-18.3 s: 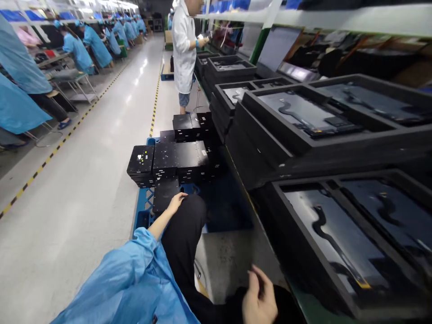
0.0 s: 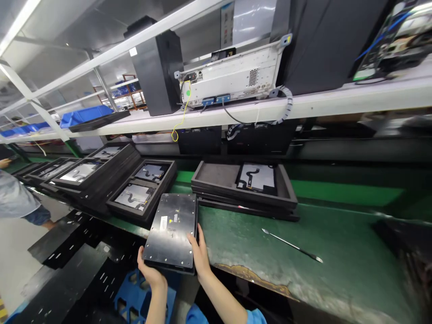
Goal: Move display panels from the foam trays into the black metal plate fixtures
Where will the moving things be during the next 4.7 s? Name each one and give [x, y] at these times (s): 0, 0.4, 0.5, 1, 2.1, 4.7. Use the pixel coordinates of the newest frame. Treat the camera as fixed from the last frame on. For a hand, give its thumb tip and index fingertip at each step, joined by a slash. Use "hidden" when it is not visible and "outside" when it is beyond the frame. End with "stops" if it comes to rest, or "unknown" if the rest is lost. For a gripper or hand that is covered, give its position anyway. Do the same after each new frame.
black metal plate fixture with white label: [173, 230] [167, 224] [167, 222] [170, 226] [260, 285] [245, 247]
left hand: [144, 255]/[145, 247] [137, 245]/[132, 240] [137, 244]/[129, 239] [183, 274]/[169, 238] [215, 309]/[223, 266] [276, 240]/[265, 221]
right hand: [191, 236]/[198, 224] [183, 231]/[193, 221] [183, 230]/[192, 220] [205, 278]/[207, 266] unknown

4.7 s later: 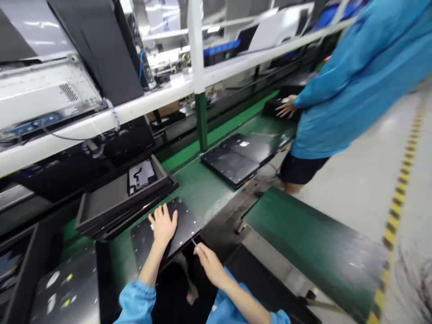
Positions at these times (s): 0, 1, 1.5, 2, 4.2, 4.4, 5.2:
display panel with flex cable: hidden hidden [170, 237] [161, 247] hidden [227, 242] [136, 187]
thin metal pry tool: hidden [198, 235] [183, 240] hidden hidden [247, 228] [141, 168]
left hand: [175, 211]/[166, 203] [171, 250]/[176, 235] [161, 229]/[164, 221] [157, 228]/[162, 220] [181, 255]/[169, 238] [174, 254]/[164, 237] [176, 252]/[163, 236]

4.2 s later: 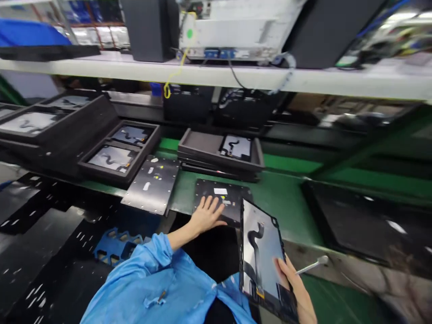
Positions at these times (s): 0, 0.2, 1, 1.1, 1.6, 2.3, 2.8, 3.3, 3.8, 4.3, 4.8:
black metal plate fixture with white label: [223, 202] [229, 204] [230, 205] [230, 205] [230, 205] [228, 202] [253, 205] [255, 205] [258, 205] [258, 205] hidden
black metal plate fixture with several stickers: [153, 184] [153, 184] [153, 184] [153, 184] [153, 184] [153, 184] [153, 184] [156, 181] [163, 204] [195, 215] [239, 201]
display panel with flex cable: hidden [292, 266] [234, 149] [229, 140] [210, 131] [202, 139] stops
thin metal pry tool: hidden [345, 288] [258, 138] [252, 127] [228, 116] [286, 223] [280, 232] [271, 231] [261, 230] [227, 220] [244, 220]
left hand: [225, 224]/[223, 206] [225, 218]/[225, 201] [224, 219]/[222, 200] [225, 219]/[222, 200] [225, 219]/[222, 199] [205, 211]/[201, 195] [226, 212]/[224, 197] [176, 217]/[172, 192] [173, 232]/[183, 218] [193, 253]/[208, 247] [214, 227]/[225, 211]

